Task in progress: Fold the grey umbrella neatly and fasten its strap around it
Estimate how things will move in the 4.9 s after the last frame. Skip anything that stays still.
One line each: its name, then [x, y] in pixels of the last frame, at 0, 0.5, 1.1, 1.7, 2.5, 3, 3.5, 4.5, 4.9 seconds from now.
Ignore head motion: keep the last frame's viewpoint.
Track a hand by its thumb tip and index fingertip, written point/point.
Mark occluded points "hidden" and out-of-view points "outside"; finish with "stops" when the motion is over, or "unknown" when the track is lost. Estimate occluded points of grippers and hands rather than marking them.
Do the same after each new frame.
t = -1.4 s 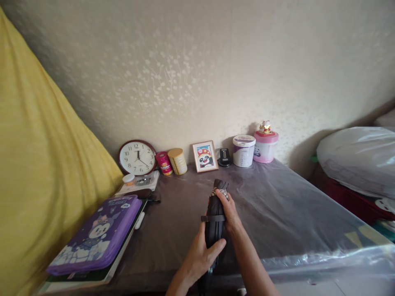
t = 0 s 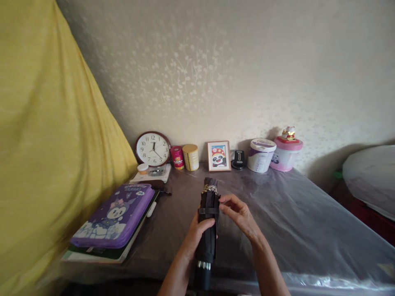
left hand: [214, 219]/[212, 212] [208, 217]/[211, 215] [208, 216]/[212, 222] [214, 220]/[215, 219] [210, 212]/[217, 216] [214, 216]/[221, 223] [216, 221]/[215, 209] [216, 221]/[218, 212] [215, 224]/[213, 209]
right hand: [220, 207]/[220, 203] [216, 213]/[215, 211] [230, 198]/[229, 190] [233, 200]/[231, 199] [231, 200]/[226, 204] [236, 199]/[232, 202] [229, 205]/[226, 213] [221, 209]/[219, 208] [213, 211]/[211, 212]

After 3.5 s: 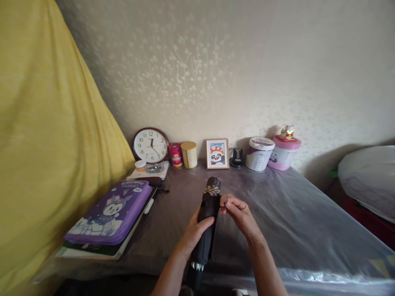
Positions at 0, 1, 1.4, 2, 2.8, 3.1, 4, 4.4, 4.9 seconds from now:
dark grey folding umbrella: [206, 227] [205, 228] [205, 229] [204, 229] [204, 228] [204, 228] [209, 230] [220, 220] [221, 217]
left hand: [214, 218]/[212, 206] [214, 218]/[216, 209] [212, 221]/[211, 206] [211, 223]/[208, 207] [211, 223]/[206, 205] [211, 223]/[205, 203] [215, 223]/[207, 201] [222, 234]/[214, 211] [220, 232]/[216, 212]
right hand: [227, 203]/[224, 210] [219, 206]/[217, 205] [210, 208]/[209, 209] [208, 208]/[205, 209] [206, 208]/[204, 203] [206, 207]/[204, 207] [213, 199]/[213, 194] [226, 193]/[226, 193] [233, 189]/[229, 191]

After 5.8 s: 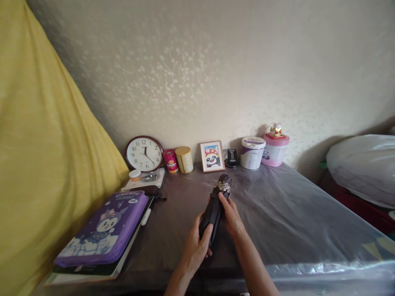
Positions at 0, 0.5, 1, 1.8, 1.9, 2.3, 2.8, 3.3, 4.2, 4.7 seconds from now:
dark grey folding umbrella: [212, 217] [203, 214] [201, 218] [203, 224] [203, 224] [203, 225] [203, 225] [203, 226] [202, 221] [204, 219]
left hand: [210, 223]/[205, 214] [204, 225]/[197, 208] [198, 230]/[193, 213] [200, 242]/[197, 219] [200, 243]/[197, 218] [201, 243]/[196, 219] [200, 243]/[196, 219] [201, 244]/[196, 220] [200, 237]/[196, 218] [202, 233]/[200, 215]
right hand: [220, 194]/[215, 194] [210, 196]/[215, 190] [209, 201]/[213, 195] [206, 206]/[206, 205] [206, 206]/[207, 204] [207, 206]/[208, 207] [207, 206]/[209, 207] [208, 205]/[209, 207] [212, 204]/[209, 203] [216, 202]/[213, 202]

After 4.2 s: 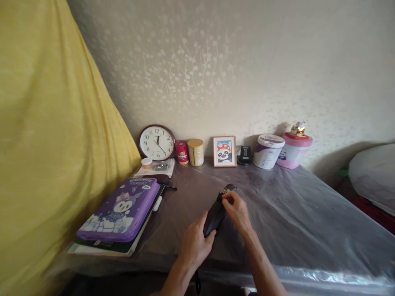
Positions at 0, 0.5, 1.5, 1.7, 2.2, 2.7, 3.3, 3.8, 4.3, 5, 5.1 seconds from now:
dark grey folding umbrella: [215, 215] [217, 213] [211, 207] [212, 207] [213, 207] [218, 211] [222, 211] [229, 208] [241, 224] [249, 229] [249, 215]
left hand: [212, 230]/[208, 211] [215, 227]/[213, 209] [210, 213]/[210, 214] [207, 211]/[211, 215] [208, 210]/[209, 211] [209, 211]/[214, 220] [206, 212]/[215, 228] [222, 225]/[216, 205] [219, 226]/[220, 230] [225, 224]/[224, 224] [224, 221]/[222, 229]
right hand: [226, 200]/[223, 198] [230, 198]/[227, 197] [223, 195]/[223, 192] [223, 195]/[220, 192] [233, 193]/[239, 185] [229, 193]/[224, 191] [232, 190]/[228, 190] [240, 188]/[238, 190] [257, 188]/[251, 186] [288, 187]/[281, 187] [301, 190]/[297, 191]

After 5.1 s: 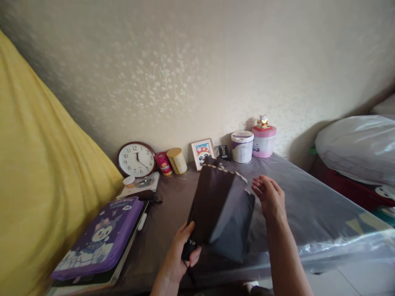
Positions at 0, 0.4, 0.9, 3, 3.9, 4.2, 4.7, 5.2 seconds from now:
dark grey folding umbrella: [220, 210] [241, 215] [233, 219] [216, 220] [210, 223] stops
left hand: [195, 223]/[198, 231] [218, 220]/[216, 223] [217, 221]/[212, 231] unknown
right hand: [260, 177]/[259, 178] [282, 179]/[281, 181] [290, 180]/[289, 181] [226, 207]/[233, 211] [201, 193]/[205, 201] [203, 196]/[202, 199] [204, 201]/[200, 194] [233, 194]/[231, 195]

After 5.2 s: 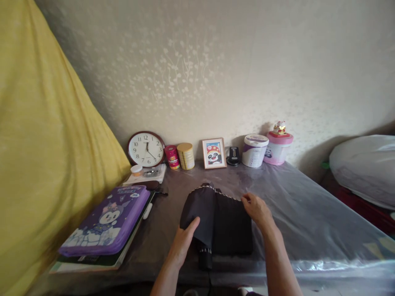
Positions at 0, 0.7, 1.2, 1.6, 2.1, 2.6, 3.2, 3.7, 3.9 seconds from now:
left hand: [197, 217]/[195, 216] [196, 216]/[195, 212] [197, 217]/[196, 214] [197, 216]/[196, 212] [197, 217]/[195, 212] [199, 219]/[197, 215] [193, 216]/[195, 214] [193, 221]/[194, 210] [199, 226]/[195, 209]
right hand: [244, 198]/[241, 198] [240, 202]/[240, 205] [234, 214]/[242, 216] [234, 212]/[240, 217] [223, 198]/[222, 203] [220, 204]/[222, 209] [204, 195]/[212, 203] [191, 196]/[195, 203] [188, 199]/[189, 205]

